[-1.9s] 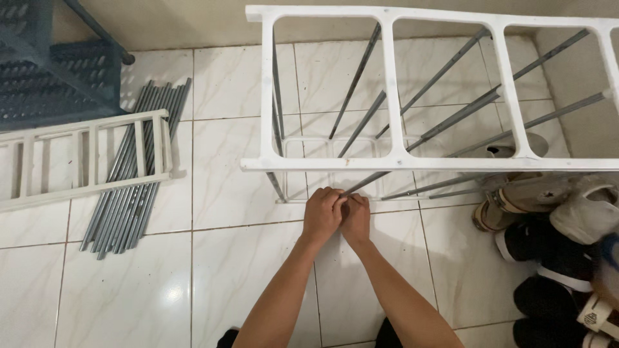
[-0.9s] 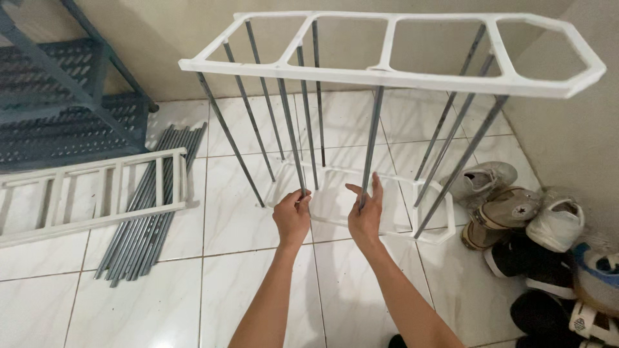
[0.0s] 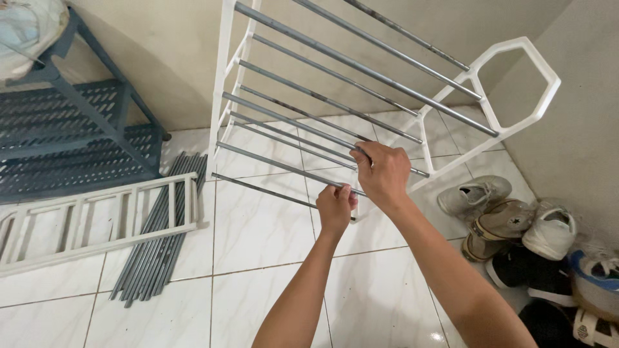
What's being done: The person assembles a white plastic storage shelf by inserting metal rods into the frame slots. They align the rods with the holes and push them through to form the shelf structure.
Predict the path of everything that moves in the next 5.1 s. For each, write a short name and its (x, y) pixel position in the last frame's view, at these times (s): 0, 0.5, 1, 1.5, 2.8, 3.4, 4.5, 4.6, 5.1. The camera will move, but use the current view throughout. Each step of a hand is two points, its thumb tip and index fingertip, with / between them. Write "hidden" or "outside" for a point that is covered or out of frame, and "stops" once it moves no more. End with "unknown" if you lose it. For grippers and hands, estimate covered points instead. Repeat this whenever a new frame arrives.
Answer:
white plastic shelf rack with gray metal rods: (348, 106) (319, 137) (323, 144) (315, 147) (309, 156) (308, 151) stops
left hand: (347, 185)/(350, 188) (345, 201)/(354, 212) (329, 212)/(320, 219) (364, 193)/(361, 191) (379, 192)/(368, 190) (378, 190)/(365, 192) (381, 148)/(376, 155) (381, 150)/(374, 157) (378, 172)/(387, 167)
right hand: (354, 149)/(359, 146) (341, 178)/(346, 177) (344, 183)/(346, 180) (384, 200)/(379, 193) (413, 190)/(412, 190) (409, 185)/(413, 185) (429, 156)/(433, 159) (429, 156)/(433, 160) (415, 178)/(422, 170)

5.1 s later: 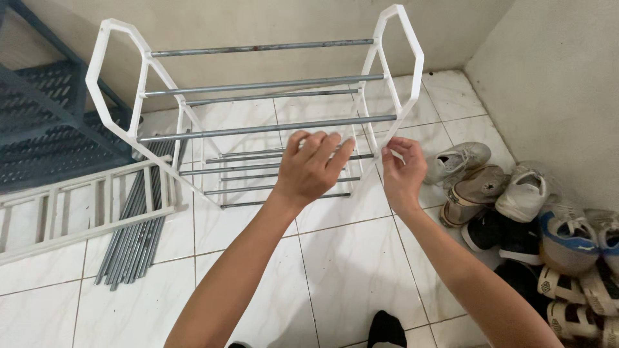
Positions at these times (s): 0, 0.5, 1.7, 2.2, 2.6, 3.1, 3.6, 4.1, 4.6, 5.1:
white plastic shelf rack with gray metal rods: (271, 126) (269, 126) (268, 121) (274, 122) (271, 125) (320, 121) (317, 125) (312, 133) (322, 137) (322, 143)
left hand: (341, 146)/(349, 140) (325, 161)/(316, 165) (323, 188)/(319, 172) (308, 180)/(309, 180) (306, 181)/(308, 182) (337, 188)/(341, 179) (270, 202)/(270, 203) (235, 201)/(229, 181) (244, 218)/(243, 209) (246, 215)/(249, 217)
right hand: (386, 148)/(393, 139) (379, 159)/(379, 159) (365, 182)/(368, 177) (362, 176)/(364, 178) (362, 176)/(364, 178) (373, 188)/(396, 184) (305, 204)/(303, 196) (288, 200)/(281, 185) (289, 227)/(286, 215) (271, 212)/(269, 210)

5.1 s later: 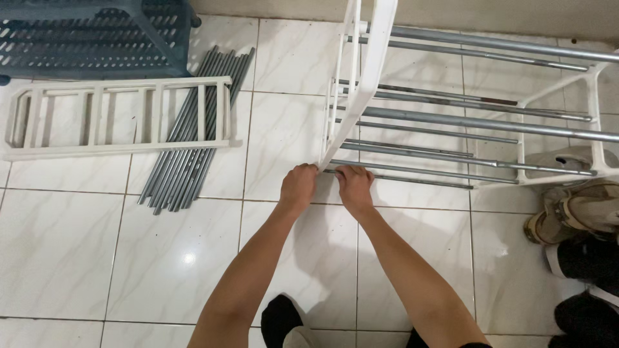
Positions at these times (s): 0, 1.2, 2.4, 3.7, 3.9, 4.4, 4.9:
white plastic shelf rack with gray metal rods: (440, 111) (457, 104) (460, 103) (484, 95) (487, 97) (492, 90) (489, 84)
left hand: (313, 173)/(314, 175) (316, 171)/(313, 153) (322, 159)/(320, 159) (336, 141)/(335, 140) (336, 141)/(337, 139) (326, 107)/(329, 99) (346, 93)/(343, 75)
right hand: (338, 175)/(337, 171) (347, 178)/(346, 169) (353, 162)/(346, 159) (380, 141)/(371, 140) (381, 140)/(371, 142) (379, 115)/(379, 101) (377, 81)/(376, 81)

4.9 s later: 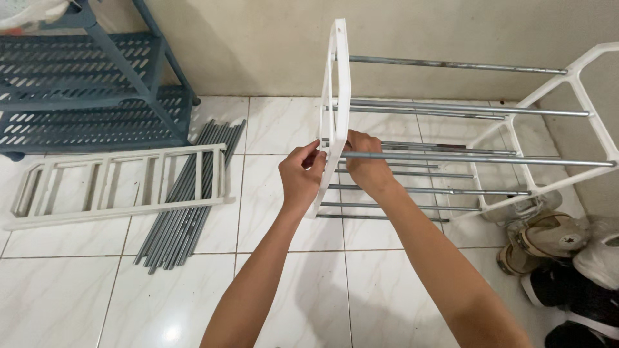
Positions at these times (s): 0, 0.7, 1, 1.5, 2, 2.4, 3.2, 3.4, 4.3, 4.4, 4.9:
white plastic shelf rack with gray metal rods: (426, 143) (425, 148) (430, 150) (439, 156) (445, 151) (438, 144) (433, 158) (430, 154) (430, 148) (432, 146) (429, 150)
left hand: (323, 155)/(320, 142) (320, 158)/(321, 143) (317, 151)/(319, 138) (322, 119)/(329, 106) (342, 128)/(340, 114) (336, 126)/(337, 112) (318, 144)/(319, 131) (315, 161)/(316, 149) (323, 171)/(322, 144) stops
right hand: (346, 145)/(345, 145) (343, 148)/(341, 147) (347, 174)/(344, 162) (384, 161)/(384, 156) (379, 113)/(377, 109) (383, 111)/(378, 112) (406, 134)/(398, 125) (393, 195)/(383, 198) (355, 155)/(352, 153) stops

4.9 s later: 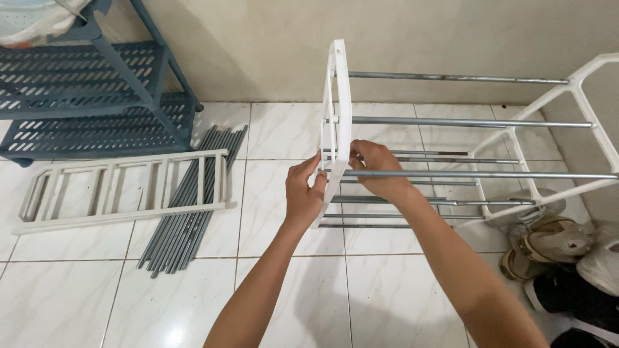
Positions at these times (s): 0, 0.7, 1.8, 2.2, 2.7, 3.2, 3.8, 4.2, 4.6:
white plastic shelf rack with gray metal rods: (426, 155) (427, 155) (436, 159) (432, 157) (416, 155) (430, 138) (420, 133) (400, 131) (415, 134)
left hand: (323, 173)/(321, 150) (312, 186)/(315, 178) (318, 192)/(319, 186) (320, 199)/(316, 183) (318, 216)/(311, 200) (331, 210)/(333, 207) (330, 158)/(338, 156) (335, 182)/(339, 167) (358, 194)/(354, 181)
right hand: (352, 160)/(348, 156) (345, 198)/(343, 185) (339, 189)/(339, 184) (349, 197)/(348, 184) (361, 212)/(358, 204) (412, 196)/(423, 182) (429, 196)/(444, 175) (432, 173)/(433, 159) (476, 205)/(462, 192)

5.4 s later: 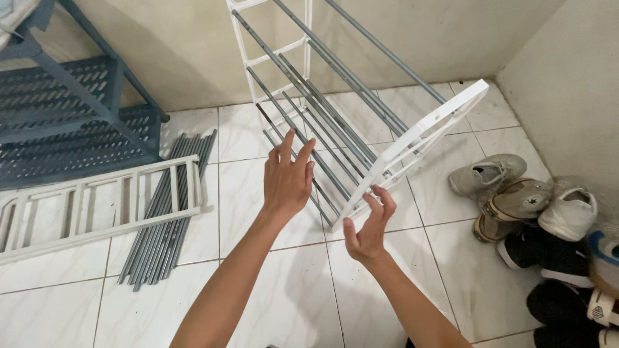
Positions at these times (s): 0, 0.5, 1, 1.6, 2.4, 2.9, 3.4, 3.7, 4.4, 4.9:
white plastic shelf rack with gray metal rods: (339, 121) (319, 116) (310, 115) (302, 118) (304, 114) (294, 117) (293, 121) (291, 123) (287, 122) (286, 124)
left hand: (310, 163)/(311, 142) (333, 164)/(327, 156) (344, 164)/(350, 151) (396, 117)/(388, 105) (390, 114)/(374, 121) (379, 145)/(386, 138) (340, 164)/(330, 159) (343, 161)/(331, 162) (350, 158)/(335, 167) (345, 178)/(353, 170)
right hand: (348, 212)/(370, 191) (391, 183)/(392, 173) (417, 149)/(425, 133) (447, 109)/(452, 97) (440, 115)/(441, 113) (417, 129)/(423, 121) (402, 154)/(407, 148) (403, 151)/(403, 150) (403, 152)/(402, 149) (395, 169)/(396, 159)

